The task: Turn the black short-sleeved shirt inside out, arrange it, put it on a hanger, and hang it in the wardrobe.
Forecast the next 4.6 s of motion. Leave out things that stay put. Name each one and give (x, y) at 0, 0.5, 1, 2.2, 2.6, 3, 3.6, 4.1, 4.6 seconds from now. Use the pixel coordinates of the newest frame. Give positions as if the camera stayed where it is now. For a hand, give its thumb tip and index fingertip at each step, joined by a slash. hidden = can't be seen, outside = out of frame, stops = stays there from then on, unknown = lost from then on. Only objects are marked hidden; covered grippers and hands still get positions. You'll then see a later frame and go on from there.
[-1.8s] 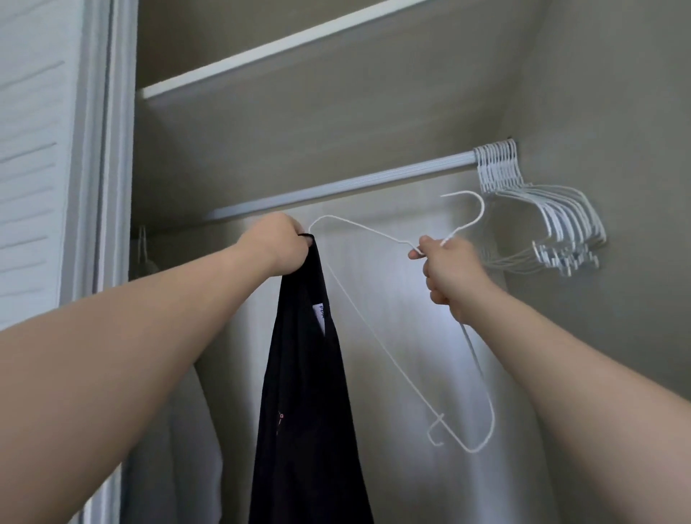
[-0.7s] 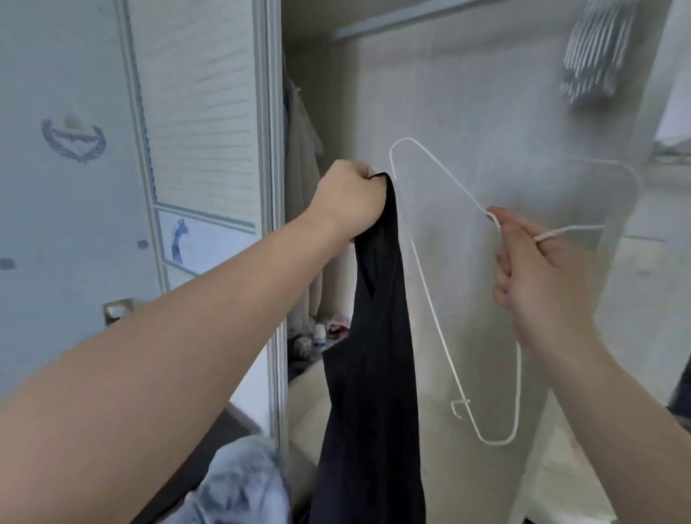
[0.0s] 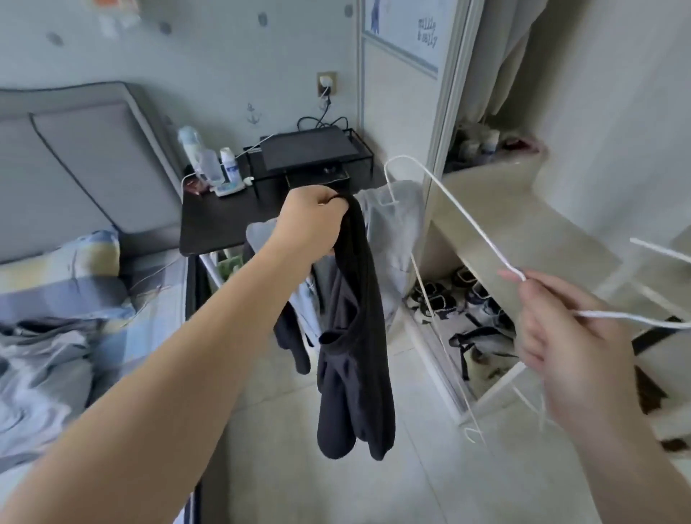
white wire hanger: (520, 281) (393, 402) (329, 391) (335, 332) (330, 330) (301, 325) (263, 361) (338, 384) (370, 371)
black shirt: (354, 335) (260, 410) (251, 449) (304, 458) (314, 468) (305, 429) (298, 441) (321, 444) (336, 455)
left hand: (336, 205)/(338, 225) (244, 293)/(253, 302) (290, 339)/(290, 359) (311, 350)/(301, 374) (309, 355)/(311, 379) (284, 348)/(294, 362) (237, 381)/(236, 400) (275, 390)/(289, 396) (254, 378)/(276, 377)
right hand: (529, 285)/(505, 268) (411, 410)/(384, 388) (299, 378)/(281, 386) (384, 380)/(378, 362) (337, 404)/(338, 411) (363, 429)/(367, 439) (397, 376)/(402, 375) (349, 369)/(360, 380) (359, 365)/(378, 392)

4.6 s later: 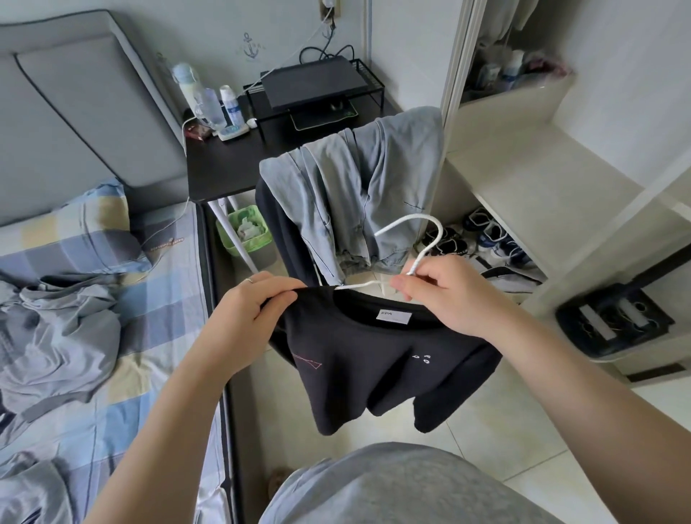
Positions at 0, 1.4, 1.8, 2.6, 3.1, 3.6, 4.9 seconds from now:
white wire hanger: (402, 281) (348, 262) (328, 257) (378, 248) (511, 180) outside hidden
black shirt: (373, 357) (364, 353) (347, 345) (365, 330) (467, 327) (527, 182) outside
left hand: (288, 294)/(310, 290) (276, 285)/(288, 289) (257, 288)/(271, 284) (308, 264)/(325, 264) (444, 181)/(455, 171) (511, 138)/(518, 132) outside
right hand: (391, 276)/(410, 301) (417, 307)/(412, 282) (462, 284)/(460, 281) (451, 283)/(453, 284) (544, 261)/(530, 262) (588, 76)/(571, 80) outside

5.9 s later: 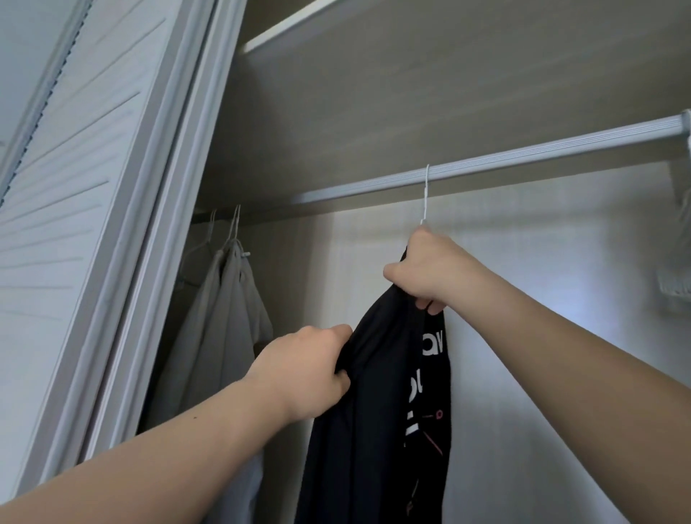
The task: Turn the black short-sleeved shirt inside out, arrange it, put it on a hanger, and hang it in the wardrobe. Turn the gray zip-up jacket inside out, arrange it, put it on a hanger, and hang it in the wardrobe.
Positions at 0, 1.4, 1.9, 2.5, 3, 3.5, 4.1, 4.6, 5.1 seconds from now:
white wire hanger: (424, 221) (248, 246) (247, 236) (247, 236) hidden hidden hidden hidden hidden
black shirt: (378, 405) (209, 385) (227, 399) (227, 399) hidden hidden hidden hidden hidden
left hand: (340, 365)/(341, 356) (183, 325)/(180, 327) (192, 323)/(192, 297) unknown
right hand: (395, 271)/(414, 257) (243, 266)/(248, 262) (270, 238)/(290, 210) unknown

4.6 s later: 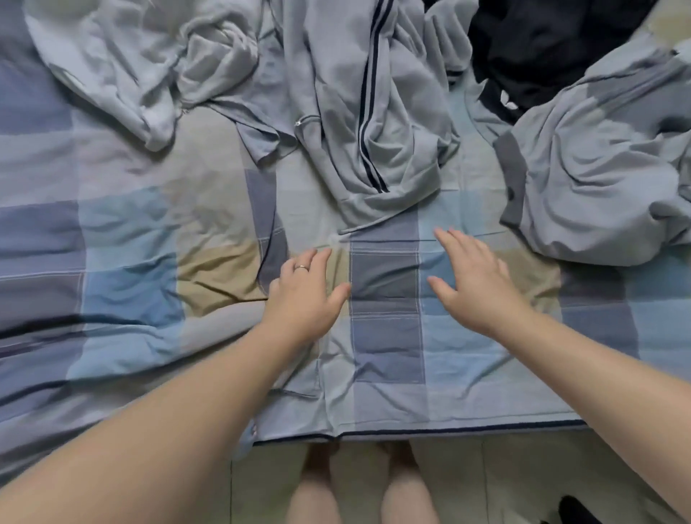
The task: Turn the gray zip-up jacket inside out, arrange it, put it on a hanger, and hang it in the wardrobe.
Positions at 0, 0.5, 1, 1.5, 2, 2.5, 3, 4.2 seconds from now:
gray zip-up jacket with navy stripes: (373, 108) (372, 152) (371, 228) (374, 310) (371, 280) (376, 241) (374, 250) hidden
left hand: (345, 281)/(325, 247) (348, 180)/(332, 175) (342, 306)/(335, 299) (347, 464)/(334, 441) (358, 230)/(343, 211) (336, 186)/(321, 154) (327, 182)/(318, 162) unknown
right hand: (430, 274)/(439, 226) (395, 204)/(386, 182) (400, 311)/(388, 304) (401, 465)/(390, 453) (394, 243)/(399, 206) (393, 169)/(398, 121) (397, 171)/(393, 165) unknown

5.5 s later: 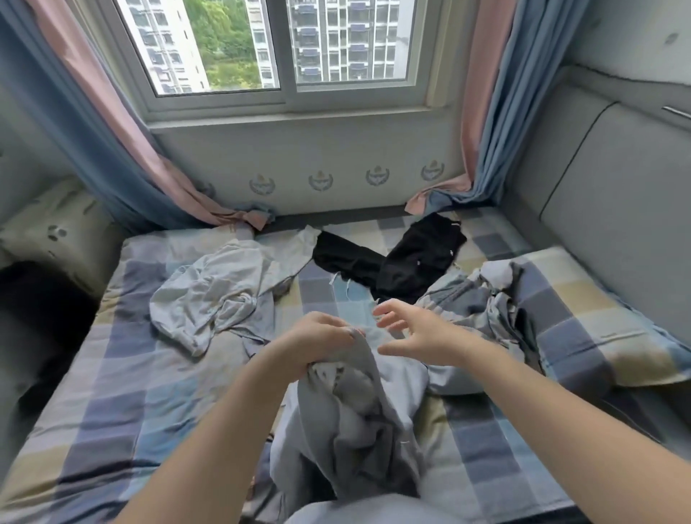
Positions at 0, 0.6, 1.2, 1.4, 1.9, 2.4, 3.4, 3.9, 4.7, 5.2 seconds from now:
gray zip-up jacket with navy stripes: (351, 416) (358, 367) (375, 371) (358, 348) (381, 382) (366, 373) (458, 371) (402, 381) (424, 382) (419, 353)
left hand: (356, 344)/(361, 342) (314, 246)/(327, 234) (390, 305)/(378, 290) (420, 348)/(403, 322) (359, 264)/(353, 302) (352, 240)/(367, 247) (430, 336)/(420, 355) (361, 269)/(378, 286) (439, 407)/(424, 359) (352, 315)/(369, 307)
right hand: (375, 350)/(370, 320) (430, 340)/(424, 343) (408, 258)/(410, 281) (403, 233)/(402, 256) (410, 250)/(407, 245) (395, 355)/(393, 362) (429, 212)/(415, 217) (399, 369)/(429, 336) (420, 288)/(418, 293) (479, 258)/(466, 256)

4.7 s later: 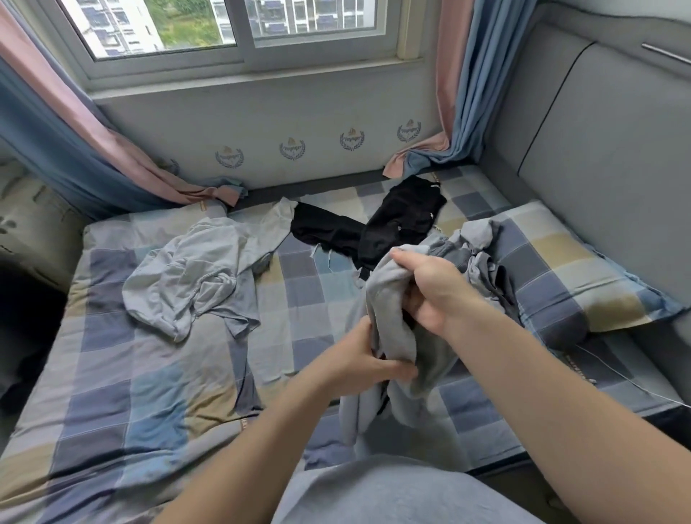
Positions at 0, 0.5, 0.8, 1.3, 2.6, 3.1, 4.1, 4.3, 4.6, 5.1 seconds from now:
gray zip-up jacket with navy stripes: (399, 351) (392, 323) (353, 360) (354, 388) (379, 381) (387, 371) (355, 403) (349, 418) outside outside
left hand: (417, 374)/(401, 327) (323, 289)/(340, 279) (331, 275)/(327, 299) (363, 307)/(354, 328) (316, 312)/(340, 333) (332, 347)/(344, 346) (318, 352)/(333, 353) (322, 365)/(326, 369) (314, 469)/(325, 457) outside
right hand: (392, 255)/(390, 261) (452, 218)/(438, 217) (368, 344)/(389, 298) (378, 334)/(375, 335) (438, 302)/(409, 314) (440, 282)/(409, 295) (428, 389)/(414, 379) (442, 403)/(426, 406) outside unknown

